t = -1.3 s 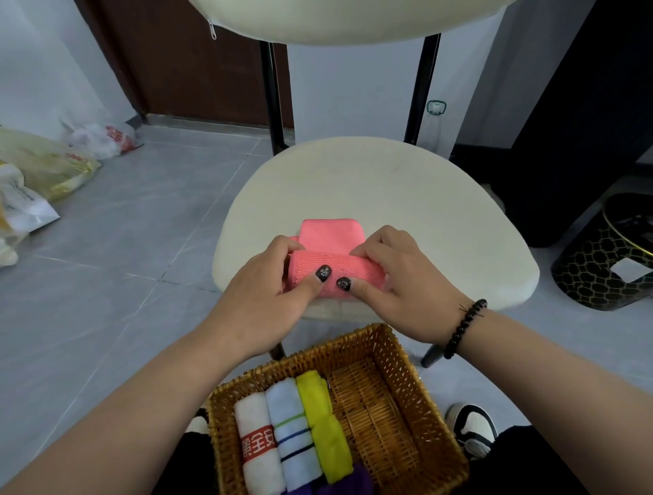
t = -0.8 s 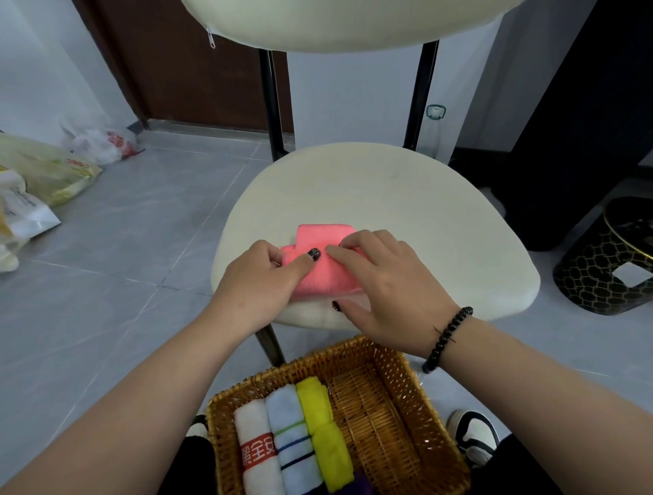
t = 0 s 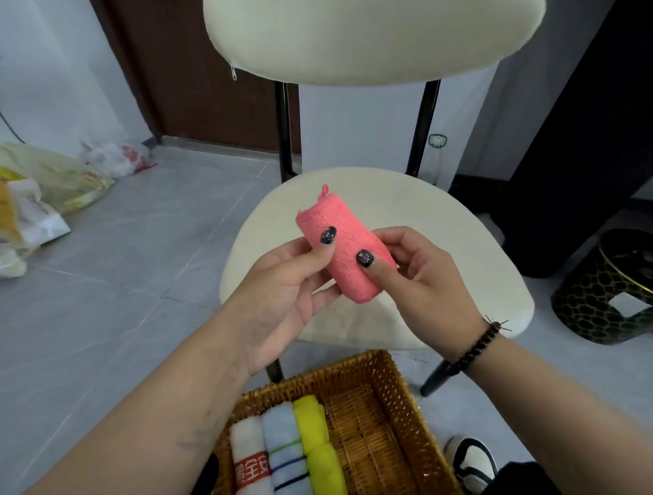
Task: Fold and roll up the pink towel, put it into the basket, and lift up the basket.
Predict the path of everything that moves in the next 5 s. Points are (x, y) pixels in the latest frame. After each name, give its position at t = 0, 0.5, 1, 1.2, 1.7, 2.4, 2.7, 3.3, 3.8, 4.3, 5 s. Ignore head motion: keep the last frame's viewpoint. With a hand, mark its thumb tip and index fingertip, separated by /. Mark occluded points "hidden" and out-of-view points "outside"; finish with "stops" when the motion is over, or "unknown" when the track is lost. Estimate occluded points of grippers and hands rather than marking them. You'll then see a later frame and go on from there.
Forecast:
pink towel: (345, 247) (358, 281) (404, 371) (407, 406) (366, 466) (362, 409) (347, 407) (335, 415) stops
left hand: (336, 242)/(355, 235) (358, 270)/(355, 258) (402, 382)/(387, 383) (407, 431)/(398, 421) outside (305, 453)/(303, 439) (285, 453)/(286, 438) (293, 441)/(298, 431) (295, 443)/(303, 432) (294, 444)/(302, 433) outside
right hand: (359, 257)/(356, 241) (384, 282)/(371, 292) (435, 363)/(444, 328) (444, 413)/(427, 379) (364, 475)/(372, 440) (353, 409)/(364, 393) (340, 408)/(350, 389) (334, 415)/(333, 402) (334, 409)/(338, 394) (331, 414)/(341, 400) (406, 468)/(400, 448)

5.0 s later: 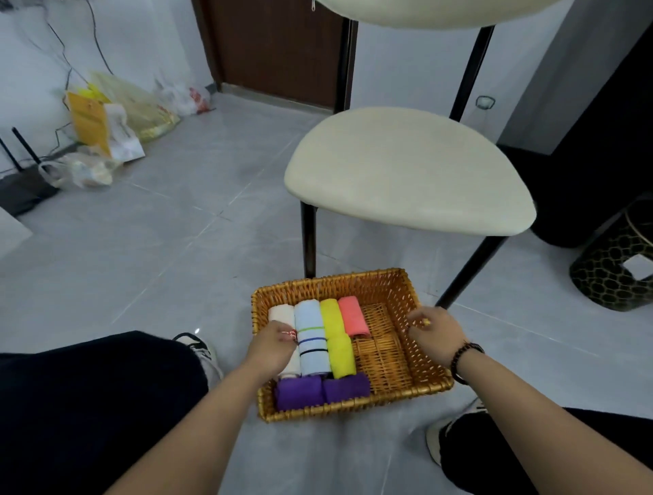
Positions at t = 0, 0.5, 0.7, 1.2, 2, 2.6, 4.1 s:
pink towel: (353, 315) (353, 315) (353, 315) (364, 314) (430, 316) (529, 121) (443, 56)
wicker basket: (347, 343) (348, 347) (348, 348) (360, 348) (412, 357) (498, 184) (423, 120)
left hand: (291, 341)/(292, 330) (280, 334)/(276, 334) (265, 341)/(261, 336) (266, 334)/(261, 329) (235, 322)/(222, 297) (262, 76)/(279, 76) (340, 57)/(320, 24)
right hand: (409, 328)/(406, 318) (415, 328)/(430, 311) (411, 326)/(424, 313) (436, 333)/(444, 331) (605, 342)/(624, 371) outside (548, 65)/(551, 62)

